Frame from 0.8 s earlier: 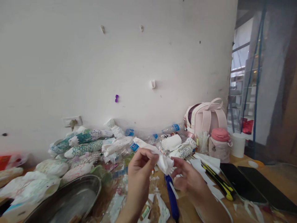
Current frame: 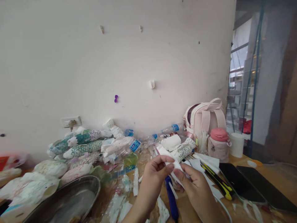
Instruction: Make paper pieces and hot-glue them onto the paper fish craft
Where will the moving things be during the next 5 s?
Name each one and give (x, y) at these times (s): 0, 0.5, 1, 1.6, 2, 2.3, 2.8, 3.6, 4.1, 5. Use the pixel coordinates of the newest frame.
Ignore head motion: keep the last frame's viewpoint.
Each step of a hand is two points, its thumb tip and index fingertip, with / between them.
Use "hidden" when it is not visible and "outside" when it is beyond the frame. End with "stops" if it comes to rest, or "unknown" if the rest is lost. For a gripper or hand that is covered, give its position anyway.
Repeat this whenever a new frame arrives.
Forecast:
small white paper piece: (171, 161) (175, 162) (173, 160) (176, 161) (176, 168) (179, 170) (181, 171) (186, 177) (184, 173) (179, 167)
left hand: (177, 165)/(173, 162) (175, 161)/(170, 160) (177, 162)/(176, 169) (186, 166)/(184, 174) (182, 172)/(180, 167) (177, 161)/(180, 171) (176, 161)/(171, 163) (180, 175)/(187, 169) (181, 169)/(179, 175) (184, 168)/(179, 173)
right hand: (174, 168)/(174, 178) (179, 169)/(180, 181) (181, 167)/(184, 166) (182, 165)/(183, 175) (185, 169)/(186, 184) (185, 170)/(186, 183) (183, 170)/(185, 184) (185, 172)/(184, 183) (191, 174)/(182, 187) (189, 172)/(181, 164)

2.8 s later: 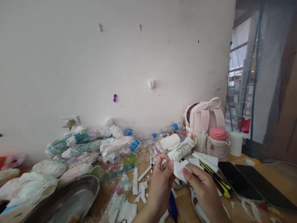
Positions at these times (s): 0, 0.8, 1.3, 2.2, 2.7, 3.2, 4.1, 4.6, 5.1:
small white paper piece: (180, 170) (185, 176) (183, 172) (178, 166) (182, 168) (181, 170) (180, 171) (181, 170) (149, 169)
left hand: (176, 160)/(170, 162) (179, 174)/(186, 168) (180, 168)/(178, 174) (183, 167)/(178, 172) (183, 169)/(180, 172) (182, 169)/(178, 172) (180, 170)/(186, 172) (177, 174)/(186, 166) (150, 172)/(148, 171)
right hand: (182, 169)/(184, 183) (184, 171)/(183, 182) (190, 173)/(181, 186) (188, 171)/(180, 163) (186, 164)/(186, 164) (184, 168)/(183, 175) (181, 172)/(181, 178) (182, 172)/(181, 178) (172, 195)/(178, 199)

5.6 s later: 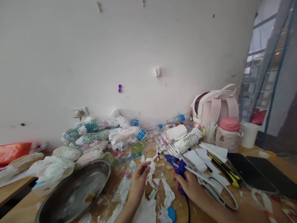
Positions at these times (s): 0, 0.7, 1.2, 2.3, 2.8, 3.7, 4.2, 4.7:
small white paper piece: (150, 164) (151, 163) (152, 162) (151, 162) (152, 164) (161, 174) (162, 174) (165, 178)
left hand: (151, 166)/(150, 163) (152, 166)/(150, 165) (151, 168)/(151, 166) (152, 167)/(151, 164) (153, 166)/(150, 166) (165, 175)/(162, 173) (167, 176)/(163, 176) (171, 180)/(167, 179)
right hand: (176, 173)/(175, 178) (175, 180)/(172, 183) (174, 178)/(171, 183) (173, 174)/(172, 182) (177, 170)/(174, 177) (168, 180)/(171, 174) (169, 178)/(172, 173) (169, 180)/(172, 173)

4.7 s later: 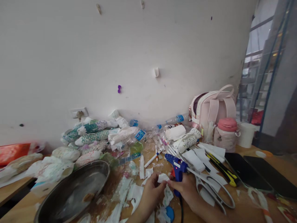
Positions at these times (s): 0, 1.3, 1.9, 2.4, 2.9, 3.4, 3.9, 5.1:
small white paper piece: (163, 178) (164, 182) (165, 186) (165, 182) (165, 182) (165, 184) (164, 183) (155, 167)
left hand: (170, 180)/(166, 179) (164, 180)/(164, 180) (163, 180)/(167, 182) (161, 178)/(162, 184) (164, 175)/(160, 181) (166, 181)/(161, 185) (167, 178)/(163, 192) (155, 166)/(151, 168)
right hand: (168, 181)/(170, 173) (168, 183)/(170, 176) (168, 185)/(169, 177) (169, 181)/(171, 175) (169, 181)/(171, 175) (169, 182)/(170, 175) (167, 181)/(170, 174) (170, 180)/(170, 179)

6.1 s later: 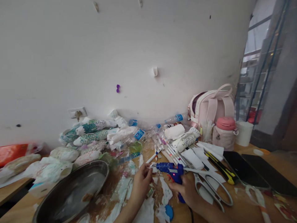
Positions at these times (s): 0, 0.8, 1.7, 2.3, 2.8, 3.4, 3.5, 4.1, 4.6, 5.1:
small white paper piece: (153, 167) (157, 168) (165, 176) stops
blue hot glue gun: (175, 169) (179, 165) stops
left hand: (155, 167)/(152, 168) (156, 167)/(153, 169) (163, 173)/(161, 178) (164, 175)/(161, 180) (162, 174)/(160, 181) (162, 176)/(161, 179) (162, 177)/(161, 179) (160, 179)/(157, 181) (160, 180)/(156, 183) (162, 176)/(159, 181)

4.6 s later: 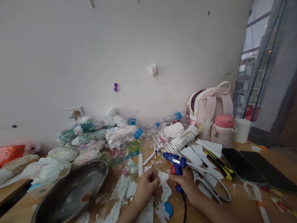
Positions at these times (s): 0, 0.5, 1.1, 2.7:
small white paper piece: (163, 177) (164, 175) (164, 174) (152, 165)
blue hot glue gun: (176, 162) (178, 162) (177, 161) (173, 167)
left hand: (159, 178)/(156, 181) (161, 174)/(159, 179) (164, 175)/(161, 181) (148, 168)/(149, 172)

